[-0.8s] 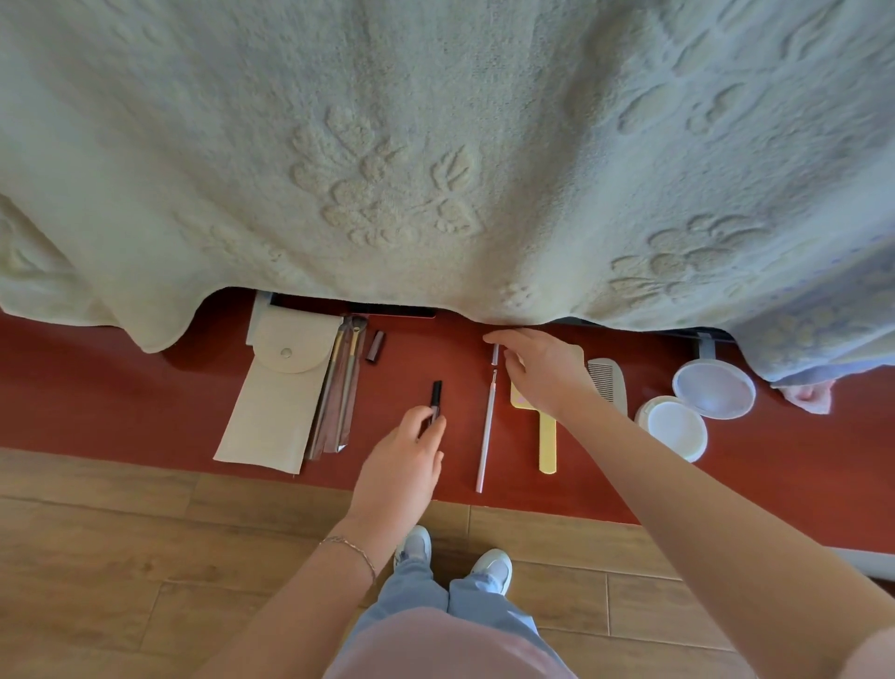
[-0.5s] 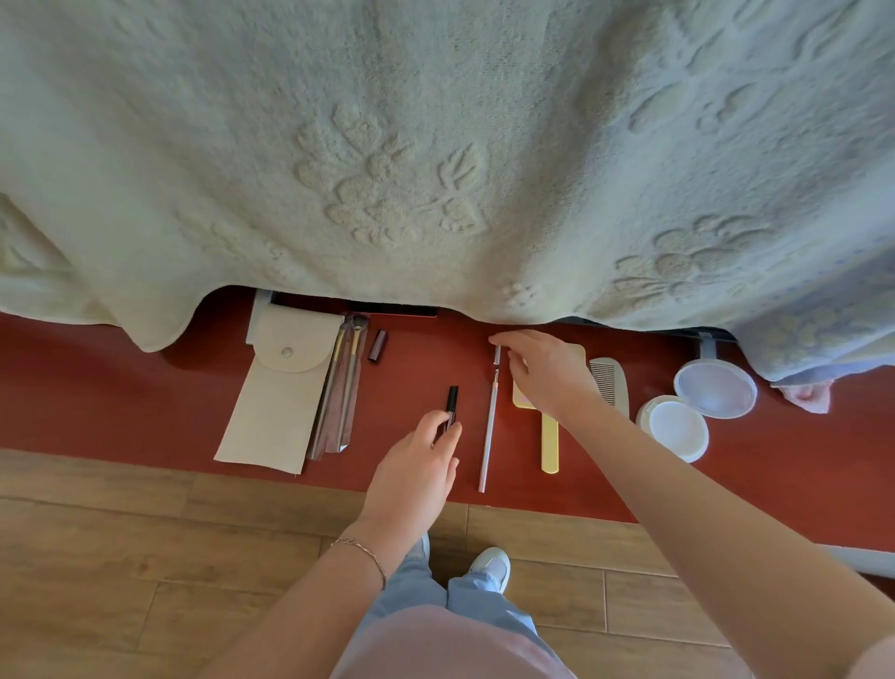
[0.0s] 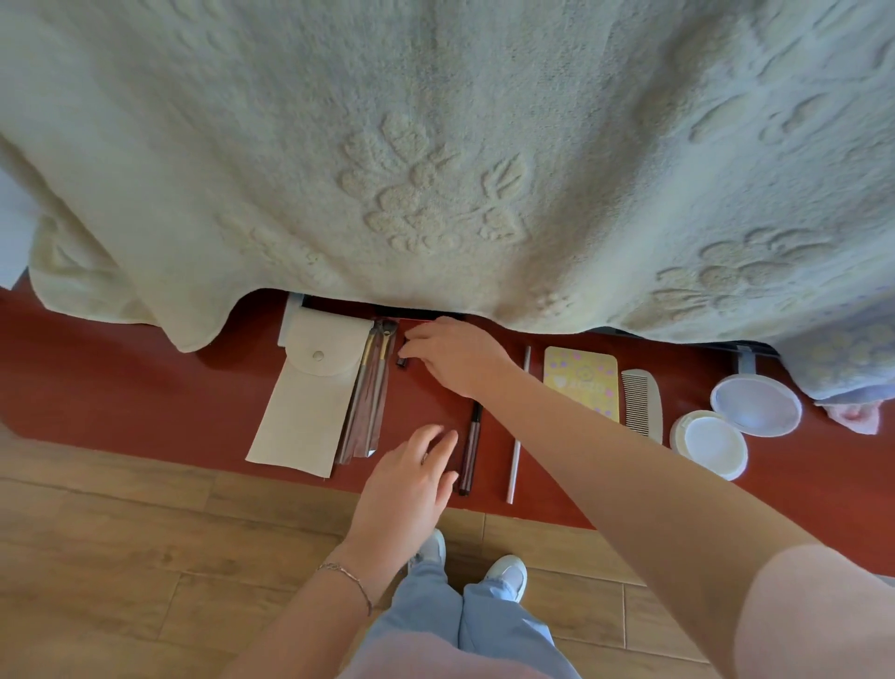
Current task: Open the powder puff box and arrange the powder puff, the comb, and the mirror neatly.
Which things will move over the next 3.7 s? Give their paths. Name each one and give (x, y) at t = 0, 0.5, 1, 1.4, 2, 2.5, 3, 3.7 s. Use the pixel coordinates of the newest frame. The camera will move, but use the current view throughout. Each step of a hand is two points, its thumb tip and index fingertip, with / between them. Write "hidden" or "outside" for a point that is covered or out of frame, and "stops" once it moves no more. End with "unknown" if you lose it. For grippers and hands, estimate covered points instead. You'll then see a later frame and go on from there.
small dark pen cap: (404, 354) (461, 360) (486, 371) (487, 371) (487, 371) (488, 370) (486, 370) (484, 363)
larger makeup brush in clear sleeve: (375, 388) (382, 386) (423, 405) (430, 407) (430, 414) stops
slim makeup brush in clear sleeve: (358, 392) (358, 392) (358, 392) (358, 392) (376, 390) (399, 395) (395, 395) (390, 405)
left hand: (448, 483)/(448, 441) (393, 478)/(394, 426) (411, 498)/(430, 442) (426, 495)/(444, 440) (401, 470)/(385, 420) (400, 486)/(399, 425) (401, 484)/(398, 433) (345, 427)/(343, 377)
right hand: (424, 346)/(396, 344) (478, 349)/(451, 351) (499, 363)/(472, 365) (509, 361)/(473, 364) (498, 366)/(471, 366) (501, 365)/(473, 363) (500, 363)/(470, 361) (439, 402)/(413, 380)

